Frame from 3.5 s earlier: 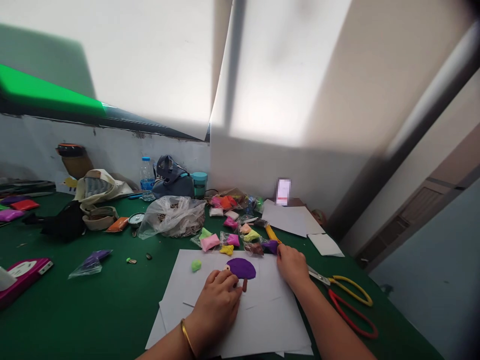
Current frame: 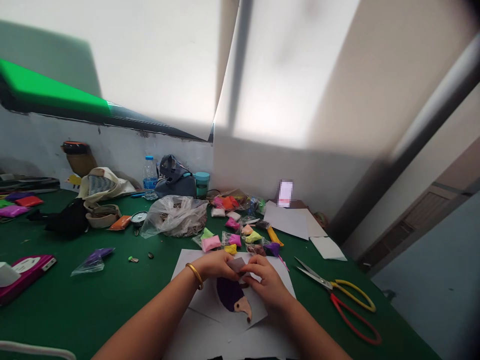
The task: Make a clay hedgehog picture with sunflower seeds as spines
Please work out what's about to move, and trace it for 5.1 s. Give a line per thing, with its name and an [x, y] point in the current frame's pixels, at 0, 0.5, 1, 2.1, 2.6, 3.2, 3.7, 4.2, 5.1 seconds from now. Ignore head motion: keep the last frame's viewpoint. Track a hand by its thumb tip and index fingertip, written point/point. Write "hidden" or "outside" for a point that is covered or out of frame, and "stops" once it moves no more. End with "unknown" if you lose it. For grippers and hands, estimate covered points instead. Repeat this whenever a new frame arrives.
white card with purple clay hedgehog: [234, 295] [233, 295] [232, 296] [232, 290] [236, 276] [238, 271] [236, 270] stops
left hand: [237, 281]/[237, 279] [240, 283]/[238, 280] [240, 283]/[235, 280] [244, 274]/[244, 263] [254, 317]/[252, 311] [233, 298]/[235, 299] [237, 300]/[240, 299] [235, 301]/[238, 301] [232, 301]/[236, 305]
right hand: [246, 277]/[239, 272] [245, 279]/[240, 277] [249, 280]/[243, 281] [252, 267]/[252, 274] [260, 270]/[264, 282] [258, 286]/[264, 295] [260, 288]/[247, 280] [265, 283]/[255, 276] [250, 292]/[242, 292]

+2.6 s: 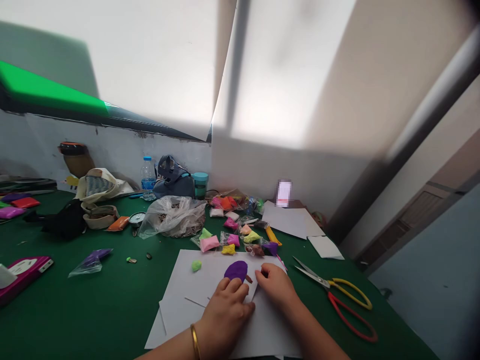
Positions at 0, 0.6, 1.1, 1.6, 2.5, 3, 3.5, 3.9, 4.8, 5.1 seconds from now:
left hand: [252, 316]/[251, 310] [232, 297]/[233, 298] [235, 299]/[238, 298] [233, 300]/[236, 300] [231, 300]/[234, 304] [229, 302]/[237, 298] [227, 302]/[235, 299] [229, 301]/[235, 299] [228, 301]/[233, 304] [229, 299]/[233, 302]
right hand: [258, 269]/[262, 281] [256, 285]/[262, 294] [258, 287]/[245, 279] [263, 282]/[254, 275] [248, 291]/[240, 291] [248, 290]/[239, 290] [246, 292]/[237, 290] [246, 292]/[236, 289] [250, 289]/[240, 287] [249, 292]/[239, 289]

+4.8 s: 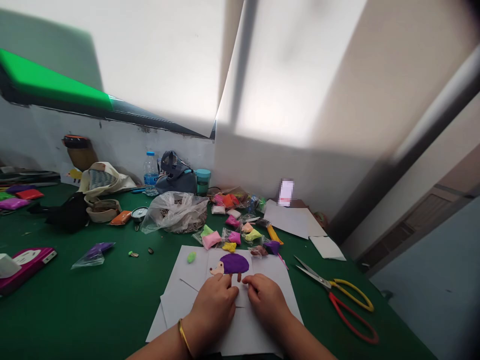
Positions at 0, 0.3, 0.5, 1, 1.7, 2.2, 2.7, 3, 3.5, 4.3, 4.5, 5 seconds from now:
left hand: [229, 297]/[233, 301] [230, 296]/[234, 299] [229, 295]/[234, 298] [238, 299]/[243, 280] [242, 291]/[242, 271] [241, 292]/[244, 276] [237, 288]/[243, 271] [224, 282]/[232, 270] [227, 285]/[234, 280] [244, 299]/[243, 274] [242, 292]/[244, 267] [246, 290]/[241, 281]
right hand: [251, 286]/[241, 285] [250, 290]/[240, 287] [254, 285]/[243, 282] [254, 285]/[245, 281] [254, 285]/[245, 281] [254, 284]/[245, 282] [254, 285]/[245, 281] [254, 284]/[245, 280] [255, 284]/[244, 281] [254, 285]/[245, 282] [252, 281]/[247, 274] [239, 285]/[237, 272]

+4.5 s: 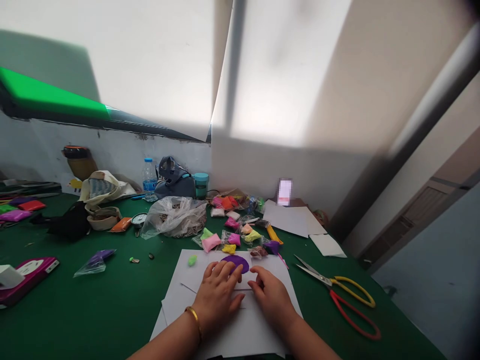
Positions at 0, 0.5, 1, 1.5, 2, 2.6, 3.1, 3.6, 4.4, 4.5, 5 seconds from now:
small bag of brown clay: [258, 252] [258, 252] [258, 252] [256, 252] [248, 266] [246, 269] [248, 275] [246, 275] [262, 252] [261, 249] [260, 244]
left hand: [243, 294]/[244, 269] [246, 291]/[240, 283] [244, 291]/[244, 297] [240, 274]/[241, 277] [242, 261]/[244, 266] [243, 271]/[241, 274] [245, 270]/[246, 276] [249, 264]/[244, 268] [224, 257]/[226, 250] [220, 258]/[223, 255] [231, 282]/[236, 270]
right hand: [252, 282]/[248, 276] [238, 286]/[237, 274] [245, 273]/[236, 257] [263, 256]/[255, 248] [253, 265]/[246, 259] [251, 267]/[246, 259] [254, 262]/[253, 269] [254, 263]/[255, 268] [264, 252]/[259, 254] [264, 256]/[257, 254] [256, 275]/[241, 264]

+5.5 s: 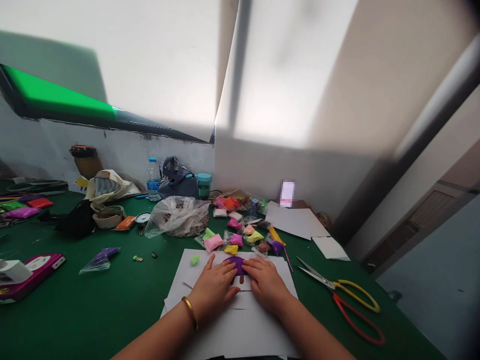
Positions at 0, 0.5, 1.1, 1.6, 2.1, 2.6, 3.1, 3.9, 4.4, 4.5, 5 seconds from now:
white card with purple clay hedgehog: [236, 270] [240, 271] [242, 280] stops
left hand: [236, 290]/[243, 274] [235, 297]/[244, 279] [233, 323]/[240, 276] [232, 319]/[238, 277] [236, 315]/[244, 281] [235, 312]/[245, 279] [235, 313]/[243, 281] [228, 290]/[233, 262] [232, 292]/[234, 263] [233, 294]/[236, 267] [236, 304]/[241, 277]
right hand: [255, 281]/[240, 268] [259, 272]/[249, 253] [258, 269]/[247, 260] [256, 266]/[248, 262] [251, 273]/[249, 259] [248, 288]/[238, 279] [245, 286]/[237, 272] [246, 288]/[238, 274] [248, 283]/[241, 268] [248, 282]/[240, 272] [247, 282]/[237, 274]

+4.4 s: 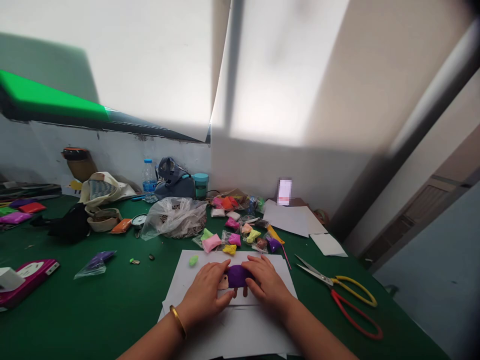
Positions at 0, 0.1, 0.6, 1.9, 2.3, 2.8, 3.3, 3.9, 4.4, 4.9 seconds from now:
left hand: [230, 292]/[232, 263] [232, 295]/[234, 267] [234, 304]/[239, 277] [232, 300]/[240, 289] [216, 274]/[223, 262] [208, 280]/[221, 262] [209, 256]/[213, 254] [189, 206]/[184, 208] unknown
right hand: [246, 283]/[239, 268] [246, 282]/[238, 272] [245, 282]/[235, 274] [251, 276]/[243, 284] [250, 277]/[241, 282] [251, 274]/[241, 275] [254, 267]/[245, 264] stops

